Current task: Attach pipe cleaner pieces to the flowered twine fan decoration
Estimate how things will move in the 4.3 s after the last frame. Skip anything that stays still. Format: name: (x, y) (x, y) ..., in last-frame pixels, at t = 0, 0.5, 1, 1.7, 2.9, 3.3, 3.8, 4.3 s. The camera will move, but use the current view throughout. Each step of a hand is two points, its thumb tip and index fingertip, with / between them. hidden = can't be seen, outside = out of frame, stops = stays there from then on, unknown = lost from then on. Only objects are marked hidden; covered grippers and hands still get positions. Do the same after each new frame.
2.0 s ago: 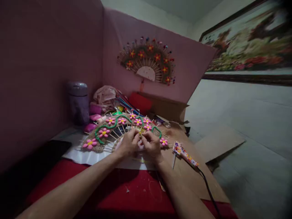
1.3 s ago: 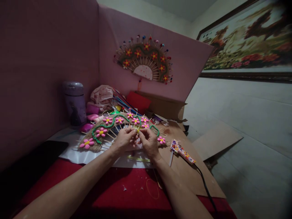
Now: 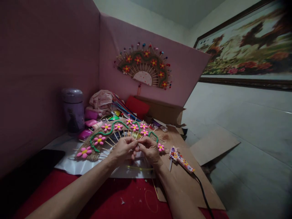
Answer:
small yellow pipe cleaner piece: (137, 137) (137, 137) (138, 142) (139, 146) stops
left hand: (139, 141)/(138, 145) (138, 141)/(138, 145) (138, 142)/(139, 146) (138, 146)/(140, 151) (137, 147)/(137, 151) stops
right hand: (138, 144)/(139, 144) (138, 143)/(137, 142) (129, 115)/(127, 116) (120, 114)/(119, 115) (120, 115)/(121, 118) stops

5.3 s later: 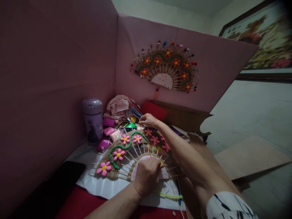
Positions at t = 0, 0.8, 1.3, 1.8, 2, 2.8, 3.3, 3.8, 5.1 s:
floral-patterned hot glue gun: hidden (216, 185) (213, 181) (239, 187) (221, 197) (197, 191) (194, 191) (195, 192) (193, 189)
small yellow pipe cleaner piece: (162, 164) (160, 158) (161, 151) (159, 153) (160, 156) (161, 157) (164, 159) (166, 161) (166, 162)
left hand: (161, 164)/(160, 169) (161, 161)/(162, 161) (161, 155)/(159, 151) (158, 152)/(158, 155) (162, 157)/(161, 157) (162, 157)/(160, 158) (164, 160)/(164, 159) (166, 164)/(166, 161) (170, 165)/(168, 164)
right hand: (139, 123)/(140, 124) (190, 140)/(187, 141) (221, 192)/(209, 170) (227, 188)/(225, 193) (207, 201)/(205, 210) (189, 183)/(179, 187) (191, 181)/(183, 185) (188, 186)/(177, 187) (183, 190)/(173, 190)

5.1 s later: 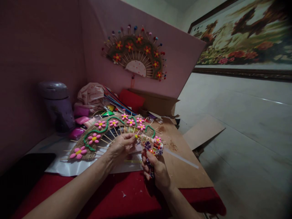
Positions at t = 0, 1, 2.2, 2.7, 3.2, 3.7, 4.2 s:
floral-patterned hot glue gun: (152, 148) (146, 157) (155, 152) stops
right hand: (148, 152)/(142, 156) (146, 164)/(145, 152) (150, 157)/(148, 168) (149, 156)/(147, 166) (149, 156)/(148, 168) stops

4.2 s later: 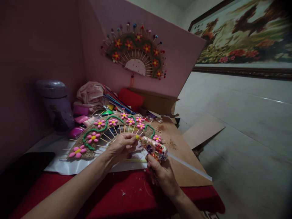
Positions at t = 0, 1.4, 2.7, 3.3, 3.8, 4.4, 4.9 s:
floral-patterned hot glue gun: (155, 150) (154, 150) (160, 148) (175, 148) (177, 150) stops
small yellow pipe cleaner piece: (137, 137) (136, 136) (136, 136) (136, 136) (125, 119) (105, 103) (106, 109)
left hand: (140, 139)/(139, 140) (138, 138)/(137, 140) (138, 138)/(138, 140) (138, 138)/(138, 139) (127, 122)/(126, 121) (105, 105)/(106, 105) (108, 111)/(107, 110)
right hand: (148, 155)/(148, 168) (148, 155)/(146, 167) (153, 152)/(148, 158) (177, 152)/(174, 144) (152, 137)/(150, 137) (115, 136)/(116, 136) (115, 137)/(117, 138)

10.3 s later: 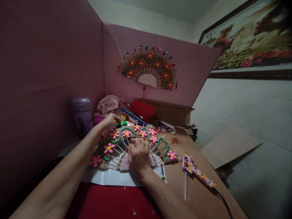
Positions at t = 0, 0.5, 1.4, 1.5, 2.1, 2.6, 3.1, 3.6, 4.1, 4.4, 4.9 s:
left hand: (117, 123)/(122, 123) (116, 123)/(121, 122) (117, 123)/(122, 123) (117, 123)/(122, 123) (117, 117)/(113, 119) (113, 124)/(116, 125) (112, 122)/(114, 122) (111, 121)/(111, 122) (116, 115)/(116, 115) (119, 111)/(119, 112) (120, 111)/(122, 109)

